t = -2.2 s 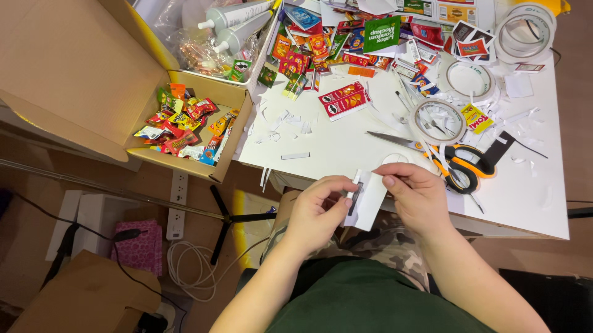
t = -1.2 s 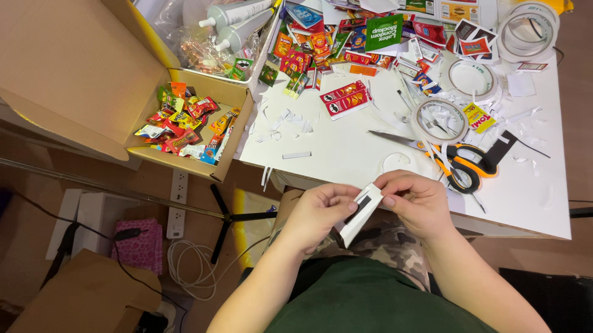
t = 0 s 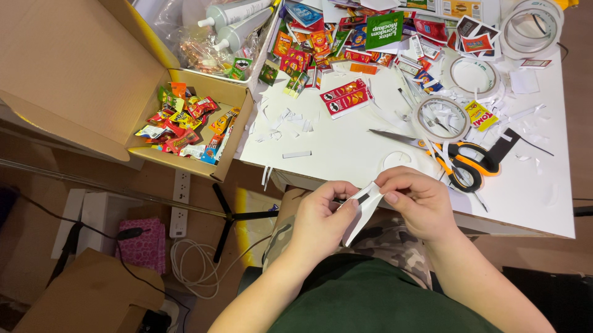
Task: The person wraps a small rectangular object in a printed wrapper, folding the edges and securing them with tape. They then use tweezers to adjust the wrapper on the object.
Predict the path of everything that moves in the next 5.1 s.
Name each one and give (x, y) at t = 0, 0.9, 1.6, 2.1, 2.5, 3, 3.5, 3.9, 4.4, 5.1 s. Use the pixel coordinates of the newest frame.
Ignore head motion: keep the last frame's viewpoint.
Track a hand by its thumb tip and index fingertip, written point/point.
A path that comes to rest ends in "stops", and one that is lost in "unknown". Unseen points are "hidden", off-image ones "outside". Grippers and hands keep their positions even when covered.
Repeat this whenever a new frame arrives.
small red printed snack wrapper with white back: (362, 210) (370, 214) (369, 223) (369, 214) (372, 212) (373, 214) (376, 215) (377, 215) stops
left hand: (354, 203)/(356, 193) (362, 202)/(370, 201) (361, 208)/(368, 207) (357, 209)/(369, 205) (361, 212)/(374, 212) (364, 215)/(376, 215) (366, 217)/(377, 214) (366, 216)/(378, 213) (362, 217)/(378, 215) (365, 222)/(380, 221)
right hand: (385, 193)/(384, 193) (389, 202)/(387, 202) (387, 223)/(385, 220) (385, 198)/(387, 194) (386, 195)/(390, 194) (387, 198)/(393, 198) (389, 199)/(396, 201) (389, 202)/(398, 205) (396, 217)/(391, 218) (387, 211)/(394, 212)

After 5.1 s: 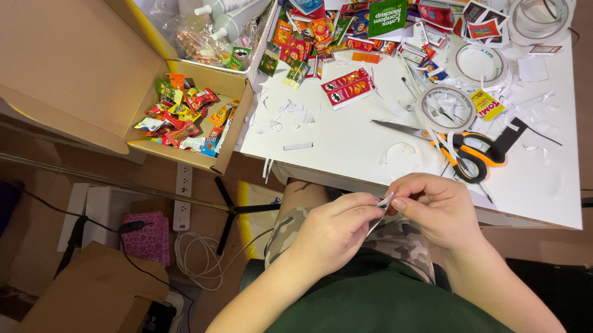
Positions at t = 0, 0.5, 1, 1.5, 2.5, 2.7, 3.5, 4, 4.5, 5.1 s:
small red printed snack wrapper with white back: (381, 211) (379, 215) (380, 214) (377, 219) (378, 223) (378, 223) (371, 222) (376, 219) (374, 220) (375, 227)
left hand: (367, 215)/(382, 214) (362, 215)/(385, 204) (365, 220)/(379, 214) (366, 222)/(384, 206) (364, 222)/(386, 210) (364, 221)/(388, 210) (368, 220)/(373, 210) (366, 216)/(374, 210) (365, 214)/(373, 209) (374, 225)/(375, 216)
right hand: (389, 203)/(396, 204) (395, 209)/(396, 206) (391, 207)/(397, 207) (390, 208)/(396, 210) (389, 213)/(396, 216) (390, 214)/(398, 213) (394, 209)/(392, 203) (388, 213)/(388, 207) (384, 211)/(388, 196) (393, 212)/(389, 210)

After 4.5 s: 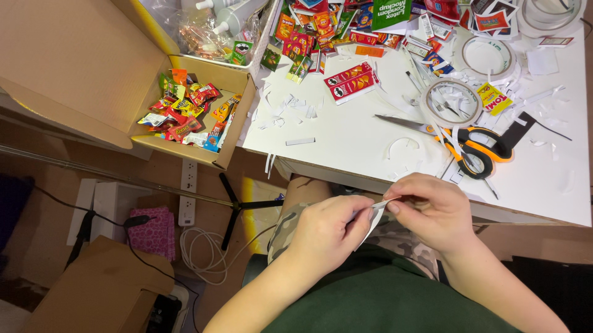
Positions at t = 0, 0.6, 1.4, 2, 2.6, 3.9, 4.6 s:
small red printed snack wrapper with white back: (375, 216) (377, 223) (364, 199) (365, 194) (359, 188) (357, 217) (370, 222)
left hand: (366, 209)/(375, 204) (374, 220)/(376, 211) (356, 205)/(354, 192) (352, 195)/(360, 190) (355, 194)/(357, 188) (351, 209)/(349, 199) (358, 224)/(357, 227)
right hand: (386, 207)/(390, 192) (394, 207)/(390, 205) (392, 203)/(397, 187) (368, 199)/(375, 184) (356, 208)/(361, 186) (380, 208)/(381, 202) (379, 224)/(378, 205)

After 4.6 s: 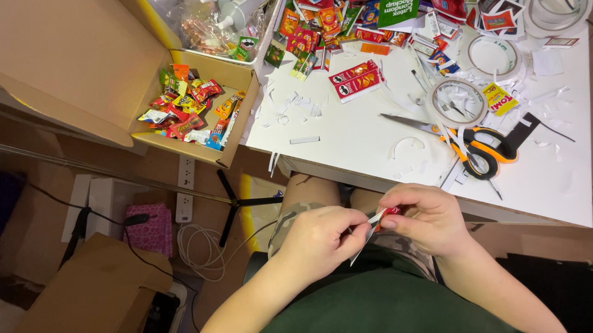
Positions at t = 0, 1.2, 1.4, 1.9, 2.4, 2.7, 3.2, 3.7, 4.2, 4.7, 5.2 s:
left hand: (364, 225)/(363, 228) (375, 228)/(373, 233) (373, 227)/(372, 230) (367, 229)/(359, 239) (372, 231)/(361, 243) (373, 225)/(372, 231) (356, 225)/(362, 215) (365, 228)/(371, 223) (367, 226)/(370, 221) (365, 229)/(367, 222) (369, 231)/(374, 222)
right hand: (385, 224)/(384, 205) (401, 201)/(394, 187) (385, 229)/(381, 215) (381, 227)/(382, 213) (382, 225)/(390, 219) (383, 219)/(398, 216) (396, 217)/(408, 212) (393, 228)/(401, 209) (392, 217)/(404, 212) (381, 227)/(379, 213) (389, 227)/(397, 199)

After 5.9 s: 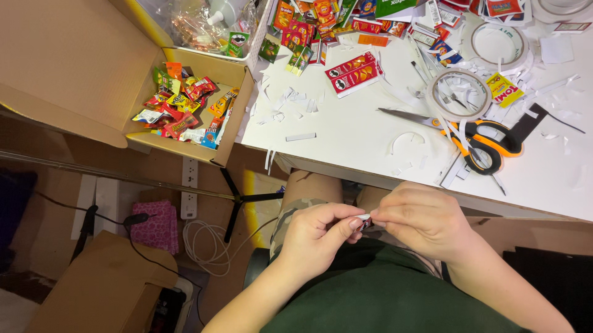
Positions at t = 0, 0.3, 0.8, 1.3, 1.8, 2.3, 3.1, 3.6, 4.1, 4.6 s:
small red printed snack wrapper with white back: (366, 219) (365, 220) (364, 217) (365, 218) (370, 218) (366, 210) (363, 197) (362, 204) (352, 185) (354, 189)
left hand: (357, 220)/(365, 216) (357, 226)/(364, 210) (368, 222)/(362, 210) (366, 221)/(363, 214) (365, 218)/(365, 220) (340, 203)/(342, 206) (364, 194)/(358, 187) (355, 182)/(355, 189) (335, 161)/(338, 184) (352, 197)/(357, 175)
right hand: (380, 219)/(373, 216) (382, 219)/(378, 215) (386, 218)/(381, 214) (385, 219)/(381, 217) (373, 217)/(375, 219) (387, 207)/(390, 213) (369, 193)/(368, 207) (364, 196)/(374, 214) (353, 203)/(350, 215) (359, 211)/(351, 222)

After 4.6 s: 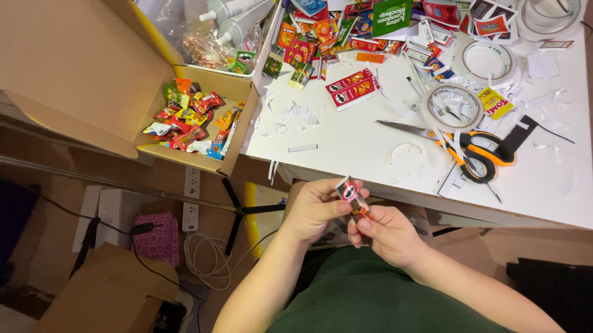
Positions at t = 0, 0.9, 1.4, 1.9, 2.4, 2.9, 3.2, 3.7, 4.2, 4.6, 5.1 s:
small red printed snack wrapper with white back: (354, 199) (351, 199) (352, 201) (368, 210) (367, 215) (362, 237) (364, 217) (365, 215) (365, 206) (360, 203) (366, 209)
left hand: (352, 206)/(357, 184) (359, 209)/(352, 184) (338, 188)/(344, 177) (355, 201)/(356, 194) (365, 215)/(365, 205) (361, 208)/(361, 218) (375, 231)/(368, 208) (365, 221)/(367, 208) (361, 210)/(364, 201) (354, 206)/(358, 199) (361, 211)/(363, 205)
right hand: (360, 221)/(352, 231) (353, 221)/(360, 197) (363, 219)/(371, 198) (369, 215)/(374, 206) (368, 215)/(371, 211) (371, 209)/(368, 221) (376, 197)/(373, 213) (377, 203)/(385, 226) (374, 188)/(371, 205) (367, 197)/(364, 207) (370, 204)/(370, 214)

